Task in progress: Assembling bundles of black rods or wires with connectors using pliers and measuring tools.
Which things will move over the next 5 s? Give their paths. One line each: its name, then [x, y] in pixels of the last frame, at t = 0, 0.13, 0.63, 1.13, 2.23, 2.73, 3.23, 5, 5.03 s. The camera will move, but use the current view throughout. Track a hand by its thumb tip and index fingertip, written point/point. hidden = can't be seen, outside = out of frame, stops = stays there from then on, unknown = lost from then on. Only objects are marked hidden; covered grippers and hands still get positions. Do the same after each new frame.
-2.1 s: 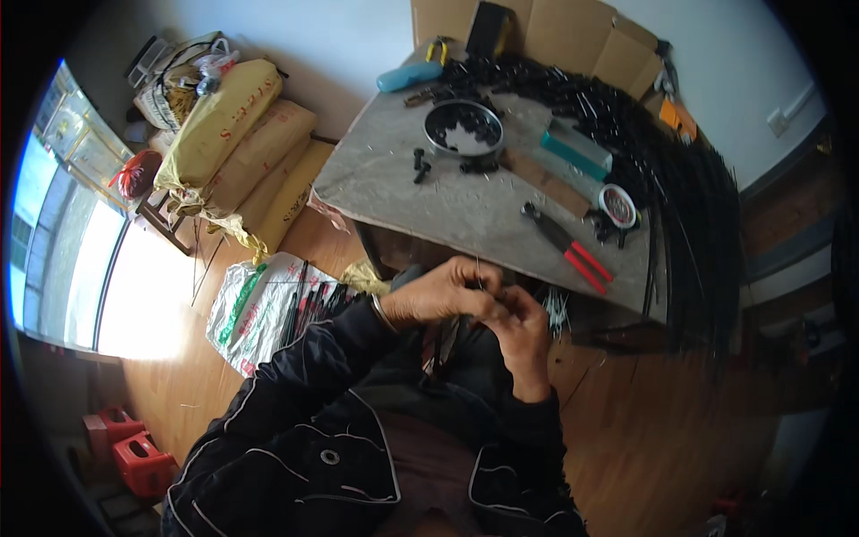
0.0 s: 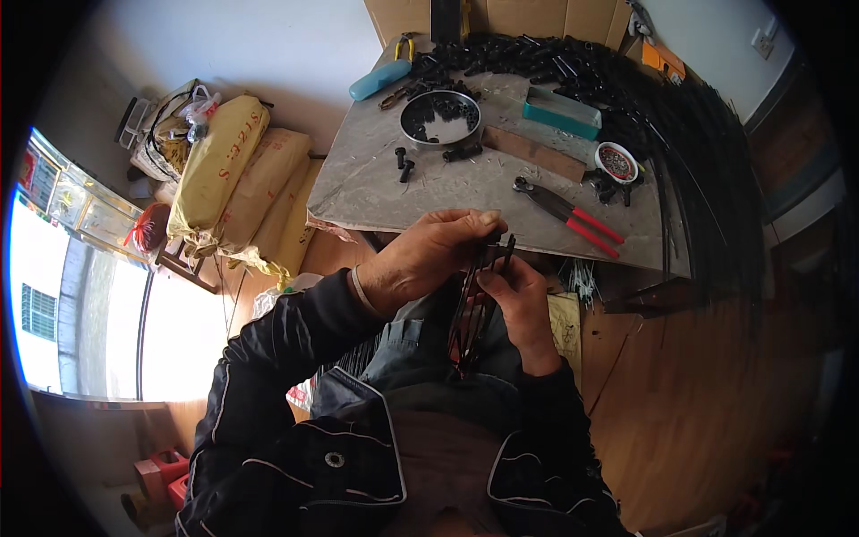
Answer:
short thin metal wire: hidden hidden hidden hidden hidden hidden [503, 259] [487, 263] [485, 263]
left hand: [485, 217]/[501, 229] [485, 213]/[496, 224] [489, 208]/[499, 221] [494, 222]/[501, 224] [494, 260]/[517, 253] [495, 249]/[492, 229] [484, 264]/[487, 242] [468, 250]/[482, 265] [465, 248]/[481, 266]
right hand: [481, 273]/[484, 273] [480, 273]/[485, 274] [479, 269]/[483, 269] [482, 262]/[487, 265] [485, 283]/[490, 284] [479, 263]/[486, 272] [484, 269]/[491, 277] [507, 243]/[507, 251] [520, 232]/[524, 237]

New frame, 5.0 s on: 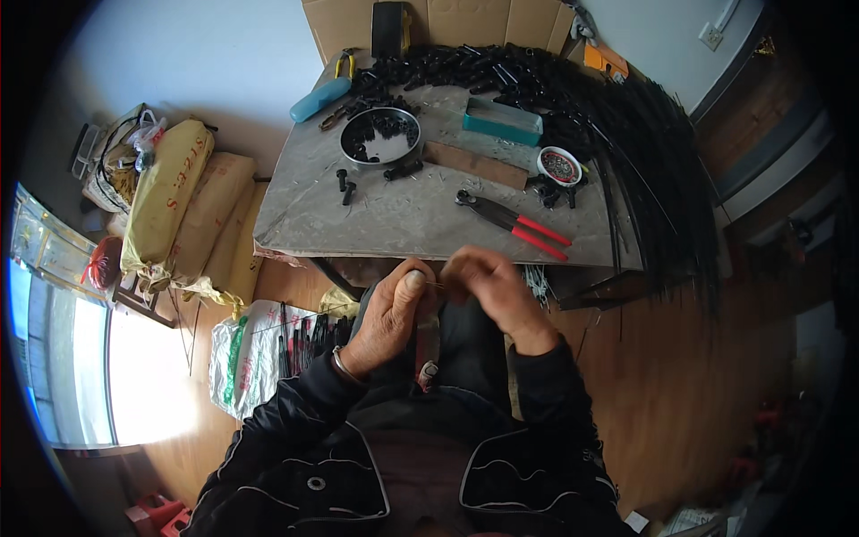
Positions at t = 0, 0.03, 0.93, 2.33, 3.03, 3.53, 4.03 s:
red-handled pliers: [513, 224] [513, 224] [492, 285] [491, 321] [464, 363] [467, 372] [472, 369]
black rod bundle with connector: [424, 325] [422, 326] [415, 329] [431, 329] [408, 341] [418, 347] [420, 350]
left hand: [415, 273]/[432, 285] [412, 271]/[430, 286] [405, 248]/[440, 262] [415, 259]/[438, 286] [394, 278]/[426, 305] [404, 280]/[441, 315] [414, 276]/[446, 319]
right hand: [455, 261]/[456, 269] [466, 248]/[471, 253] [522, 292]/[525, 286] [497, 350]/[491, 340] [488, 376]/[481, 386] [473, 383]/[451, 397] [470, 373]/[464, 396]

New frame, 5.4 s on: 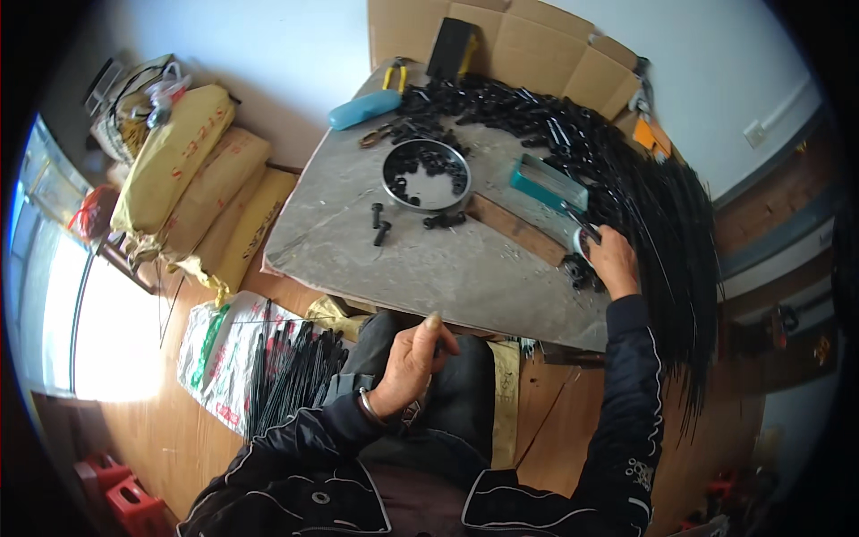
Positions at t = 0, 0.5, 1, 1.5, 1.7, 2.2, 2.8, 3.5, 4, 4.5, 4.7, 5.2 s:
red-handled pliers: [589, 231] [593, 221] [565, 288] [506, 346] [487, 344] [476, 346] [459, 350] [461, 356] [459, 357] [458, 366] [448, 387] [429, 436]
black rod bundle with connector: [424, 387] [420, 394] [428, 407] [439, 414] [436, 414] [410, 399] [408, 393] [407, 394] [404, 393] [400, 391] [389, 393] [387, 400]
left hand: [430, 314]/[452, 353] [430, 322]/[454, 360] [444, 364]/[469, 343] [452, 392]/[463, 346] [446, 389]/[456, 343] [403, 359]/[433, 332] [399, 356]/[428, 329] [396, 361]/[427, 336] [390, 359]/[430, 342] [385, 355]/[430, 343] [374, 343]/[423, 344] [366, 333]/[419, 369]
right hand: [591, 239]/[598, 235] [595, 235]/[603, 228] [556, 277]/[551, 294] [473, 336]/[467, 346] [466, 338]/[464, 340] [445, 345]/[436, 354] [431, 349]/[421, 358] [426, 354]/[421, 359] [420, 362]/[423, 362] [422, 365]/[422, 366] [428, 385]/[421, 378] [412, 442]/[397, 427]

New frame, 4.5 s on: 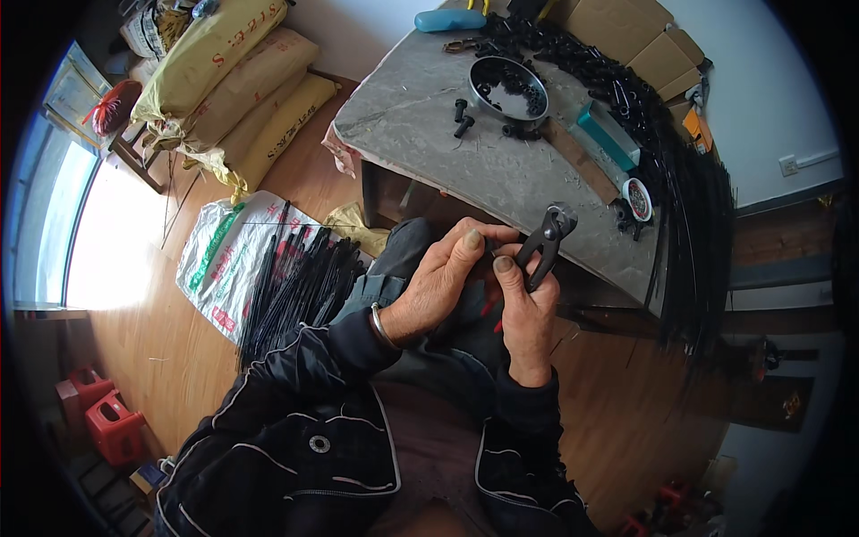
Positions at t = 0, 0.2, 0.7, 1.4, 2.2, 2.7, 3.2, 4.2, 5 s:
red-handled pliers: [534, 262] [521, 281] [489, 335] [523, 307] [503, 362] [514, 349] [504, 348] [496, 344] [634, 191]
black rod bundle with connector: [472, 279] [460, 279] [457, 286] [461, 304] [470, 308] [470, 293] [471, 294] [477, 300] [477, 286]
left hand: [476, 232]/[511, 234] [463, 219]/[501, 236] [458, 207]/[490, 261] [471, 229]/[490, 279] [484, 240]/[496, 290] [477, 215]/[496, 275] [485, 216]/[498, 273] [495, 226]/[503, 284] [491, 224]/[512, 254]
right hand: [501, 254]/[495, 258] [504, 275]/[492, 271] [475, 338]/[452, 323] [539, 319]/[530, 295] [497, 365]/[471, 367] [508, 349]/[486, 342] [497, 350]/[467, 339] [484, 334]/[476, 362] [630, 194]/[636, 191]

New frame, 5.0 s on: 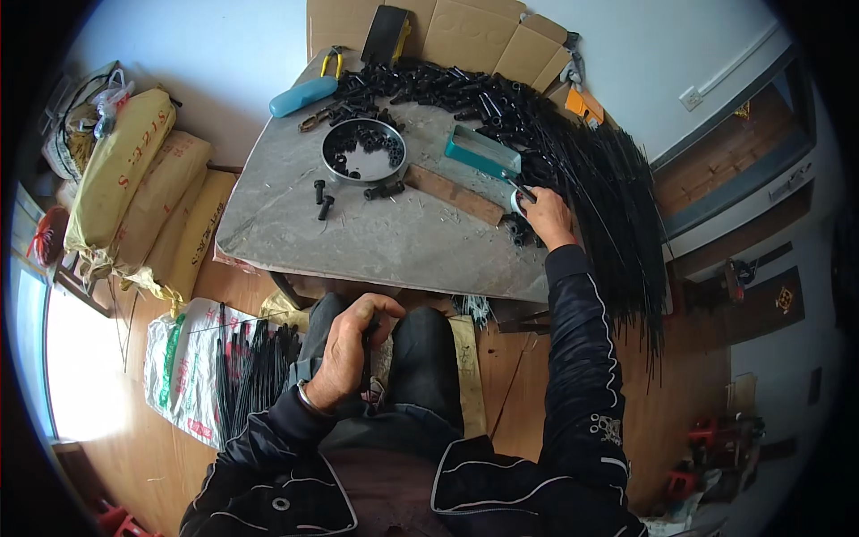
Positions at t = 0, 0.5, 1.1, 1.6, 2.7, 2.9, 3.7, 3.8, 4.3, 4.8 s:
red-handled pliers: [528, 195] [543, 184] [450, 286] [422, 282] [414, 295] [415, 296] [454, 350] [466, 369] [449, 384] [445, 388]
black rod bundle with connector: [369, 357] [377, 350] [376, 358] [369, 363] [338, 353] [339, 354] [339, 349] [341, 347] [373, 363] [374, 362]
left hand: [359, 300]/[397, 315] [374, 299]/[403, 307] [370, 315]/[393, 294] [364, 336]/[369, 296] [312, 319]/[341, 294] [315, 317]/[347, 298] [321, 292]/[366, 321] [326, 287]/[369, 327] [358, 297]/[395, 340] [361, 295]/[398, 340]
right hand: [524, 200]/[530, 194] [537, 193]/[550, 193] [429, 276]/[422, 296] [376, 288]/[380, 296] [350, 307]/[345, 316] [351, 309]/[346, 318] [389, 363]/[380, 349] [400, 387]/[391, 378] [393, 396]/[387, 397] [391, 395]/[379, 394]

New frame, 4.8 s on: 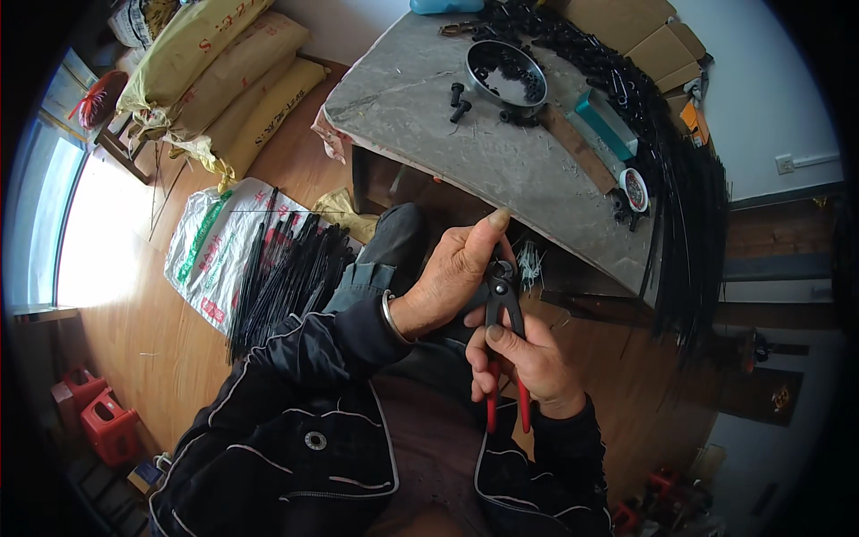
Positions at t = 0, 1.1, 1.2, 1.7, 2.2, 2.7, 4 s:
red-handled pliers: [506, 336] [511, 351] [513, 349] [514, 332] [529, 331] [580, 208] [593, 215]
black rod bundle with connector: [481, 285] [480, 300] [481, 304] [466, 291] [487, 295] [204, 179] [333, 260]
left hand: [498, 210]/[508, 270] [497, 237]/[501, 283] [497, 240]/[501, 284] [487, 222]/[495, 269] [512, 235]/[507, 268] [137, 78]/[158, 68] [350, 214]/[350, 217]
right hand: [491, 325]/[468, 321] [494, 330]/[486, 338] [492, 333]/[484, 340] [495, 319]/[489, 316] [505, 318]/[503, 312] [557, 200]/[581, 196] [707, 213]/[713, 222]

